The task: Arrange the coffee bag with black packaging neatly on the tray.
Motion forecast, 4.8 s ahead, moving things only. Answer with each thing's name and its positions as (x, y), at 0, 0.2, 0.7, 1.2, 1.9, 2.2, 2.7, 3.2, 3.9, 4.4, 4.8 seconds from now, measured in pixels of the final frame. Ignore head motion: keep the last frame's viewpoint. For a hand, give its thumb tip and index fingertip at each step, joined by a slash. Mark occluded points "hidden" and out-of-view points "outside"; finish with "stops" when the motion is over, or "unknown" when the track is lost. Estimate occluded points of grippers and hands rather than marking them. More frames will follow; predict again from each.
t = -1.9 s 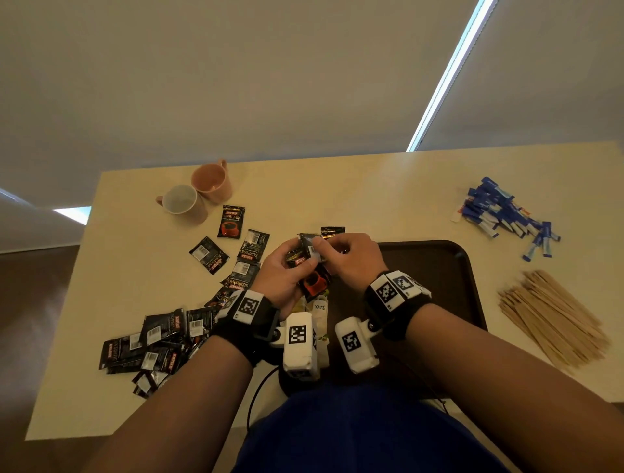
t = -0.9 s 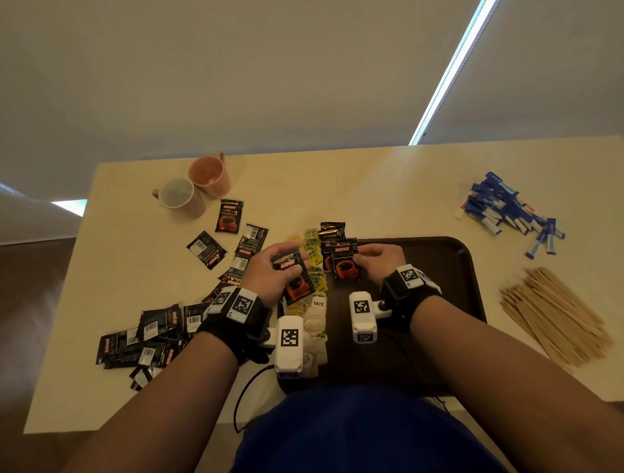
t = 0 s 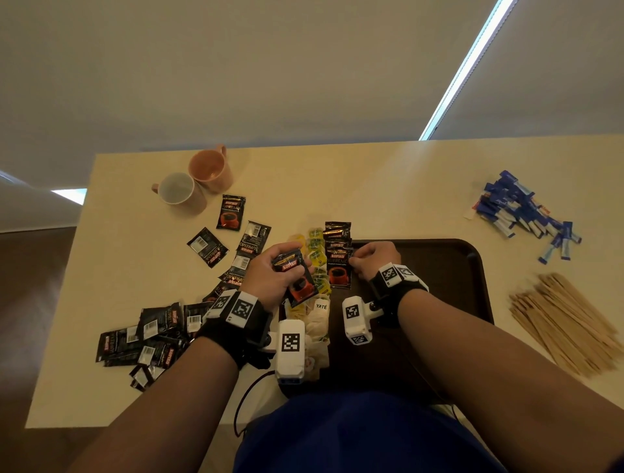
black coffee sachet: (295, 277) (299, 276) (306, 271) (345, 260) (342, 270) (341, 262) (340, 264) (340, 273) hidden hidden hidden
black coffee sachet: hidden hidden (299, 288) (295, 276) (294, 277) (295, 276) (299, 277) (311, 268) (338, 267) (344, 281) (343, 282)
left hand: (306, 269)/(304, 243) (313, 264)/(303, 242) (320, 253)/(303, 242) (294, 273)/(292, 252) (293, 275)/(291, 255) (294, 273)/(290, 254) (297, 273)/(296, 254) (309, 263)/(300, 247) (303, 247)/(302, 240) (287, 266)/(293, 260) (282, 269)/(286, 263)
right hand: (349, 259)/(352, 258) (357, 254)/(357, 256) (318, 269)/(317, 261) (359, 259)/(360, 255) (348, 274)/(353, 278) (350, 266)/(354, 271) (348, 270)/(353, 271) (344, 238)/(349, 250) (346, 266)/(346, 260) (352, 283)/(356, 279) (348, 283)/(356, 282)

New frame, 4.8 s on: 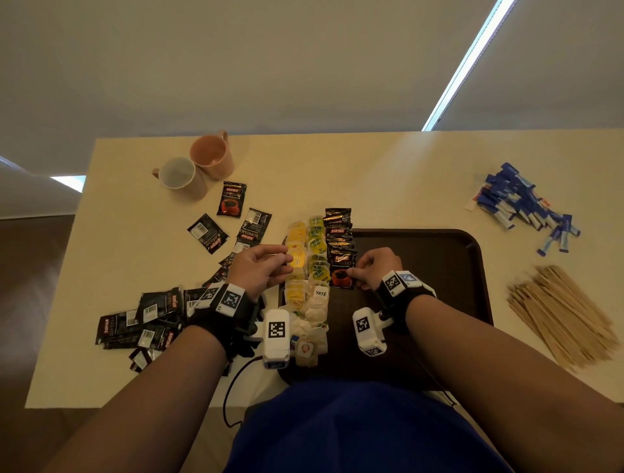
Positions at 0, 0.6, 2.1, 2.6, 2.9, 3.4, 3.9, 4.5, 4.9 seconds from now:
bunch of black coffee sachets: hidden (218, 308) (199, 273) (188, 259) (222, 262) (283, 245) (319, 236) (309, 239) (312, 235)
left hand: (282, 255)/(286, 249) (180, 300)/(175, 297) (199, 273)/(194, 257) (189, 243)/(187, 237) (234, 239)/(237, 234) (277, 217)/(289, 219) (306, 219)/(318, 217) (306, 237)/(306, 225) (308, 232)/(307, 220)
right hand: (347, 271)/(356, 270) (284, 268)/(293, 275) (248, 275)/(253, 282) (210, 245)/(234, 233) (238, 233)/(239, 240) (288, 247)/(293, 245) (333, 233)/(340, 213) (358, 221)/(353, 215) (363, 218)/(362, 215)

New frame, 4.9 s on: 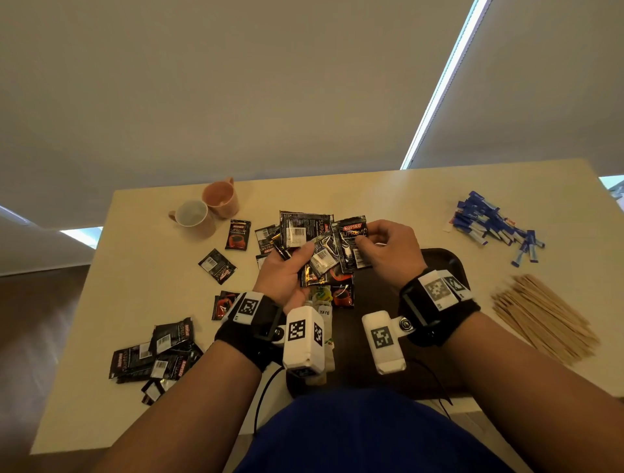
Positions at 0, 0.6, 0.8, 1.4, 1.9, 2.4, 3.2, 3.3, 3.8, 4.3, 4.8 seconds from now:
bunch of black coffee sachets: (316, 250) (313, 250) (315, 253) (316, 247) (313, 247) (309, 244) (301, 237) (299, 236) (297, 241) (318, 246) (323, 249)
black coffee sachet: hidden hidden hidden hidden hidden (298, 225) (297, 217) (295, 217) (291, 218) (312, 219) (316, 223)
left hand: (312, 249)/(310, 241) (305, 234)/(313, 236) (308, 236)/(316, 238) (318, 249)/(318, 239) (310, 249)/(307, 241) (307, 246)/(300, 243) (305, 233)/(308, 233) (303, 239)/(306, 233) (302, 246)/(300, 232) (312, 244)/(318, 238) (321, 256)/(321, 239)
right hand: (357, 234)/(356, 232) (351, 232)/(347, 229) (352, 233)/(347, 228) (356, 230)/(354, 226) (358, 233)/(359, 225) (349, 218)/(347, 208) (326, 271)/(313, 262) (326, 269)/(312, 259) (341, 223)/(327, 211) (334, 246)/(332, 237) (339, 227)/(342, 219)

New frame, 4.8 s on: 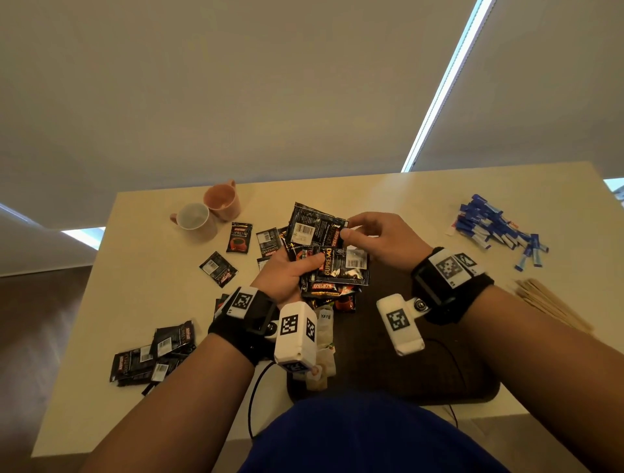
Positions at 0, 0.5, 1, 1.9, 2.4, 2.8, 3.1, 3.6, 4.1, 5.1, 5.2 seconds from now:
bunch of black coffee sachets: (324, 254) (320, 263) (296, 250) (304, 250) (301, 247) (303, 253) (302, 247) (305, 243) (301, 239) (296, 235) (294, 234)
black coffee sachet: (317, 227) (343, 218) (340, 244) (349, 233) (348, 240) (340, 245) (343, 237) (341, 233) (349, 229) (339, 247) (342, 241)
black coffee sachet: hidden hidden hidden (344, 259) (340, 265) (335, 277) (338, 268) (332, 264) (338, 260) (321, 248) (322, 248)
left hand: (322, 261)/(322, 243) (320, 266)/(317, 252) (303, 250)/(300, 236) (313, 243)/(316, 240) (304, 232)/(313, 238) (313, 235)/(310, 236) (294, 230)/(311, 235) (313, 241)/(311, 230) (314, 243)/(304, 228) (313, 251)/(300, 231) (311, 251)/(297, 231)
right hand: (340, 232)/(343, 224) (353, 224)/(354, 222) (361, 241)/(347, 234) (345, 236)/(344, 234) (342, 246)/(341, 242) (335, 254)/(333, 249) (342, 248)/(341, 243) (338, 240)/(337, 238) (345, 233)/(343, 230) (326, 254)/(329, 231) (341, 246)/(336, 235)

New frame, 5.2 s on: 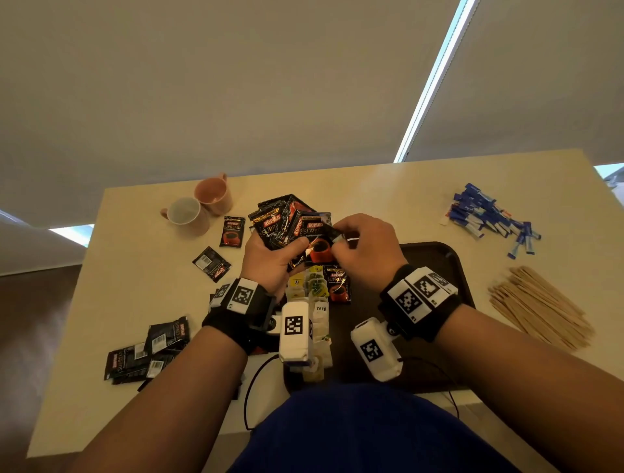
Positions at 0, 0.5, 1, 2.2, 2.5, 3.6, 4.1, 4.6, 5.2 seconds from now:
bunch of black coffee sachets: (288, 226) (285, 232) (283, 241) (282, 251) (279, 254) (283, 255) (287, 261) (281, 260) (280, 264)
black coffee sachet: (335, 232) (346, 234) (356, 266) (343, 294) (339, 292) (339, 294) (339, 294) (339, 294) hidden
black coffee sachet: (316, 240) (311, 238) (310, 248) (308, 258) (306, 263) (310, 263) (327, 275) (361, 275) (345, 306)
left hand: (305, 243)/(291, 223) (300, 244)/(284, 223) (296, 254)/(282, 235) (295, 262)/(281, 244) (292, 267)/(277, 249) (299, 268)/(284, 250) (309, 277)/(295, 256) (294, 273)/(282, 252) (292, 276)/(278, 255)
right hand: (335, 237)/(330, 227) (346, 240)/(348, 229) (356, 272)/(350, 266) (349, 286)/(354, 282) (346, 283)/(350, 281) (351, 241)/(350, 242) (328, 266)/(333, 250) (365, 265)/(367, 253) (347, 296)/(358, 294)

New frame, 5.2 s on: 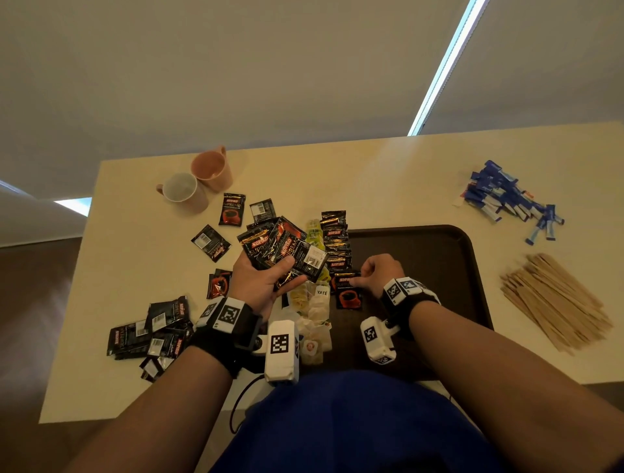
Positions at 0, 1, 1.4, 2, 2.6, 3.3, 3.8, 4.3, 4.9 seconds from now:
bunch of black coffee sachets: (278, 248) (278, 246) (296, 245) (296, 253) (288, 262) (284, 270) (286, 271) (298, 270) (287, 258)
black coffee sachet: (309, 258) (310, 257) (330, 264) (335, 261) (364, 265) (344, 292) (342, 287) (342, 297) (342, 297)
black coffee sachet: hidden hidden (309, 234) (312, 244) (302, 254) (296, 262) (298, 265) (319, 266) (329, 276)
left hand: (290, 261)/(276, 238) (291, 259)/(280, 237) (312, 262)/(299, 240) (308, 258)/(302, 241) (299, 269)/(289, 250) (294, 275)/(283, 259) (296, 278)/(287, 262) (313, 279)/(303, 261) (300, 269)/(294, 249)
right hand: (349, 281)/(362, 279) (357, 253)/(365, 252) (326, 244)/(333, 233) (322, 283)/(327, 238) (374, 259)/(364, 261) (353, 287)/(355, 284) (353, 280)/(357, 281) (320, 256)/(319, 241) (340, 269)/(342, 267)

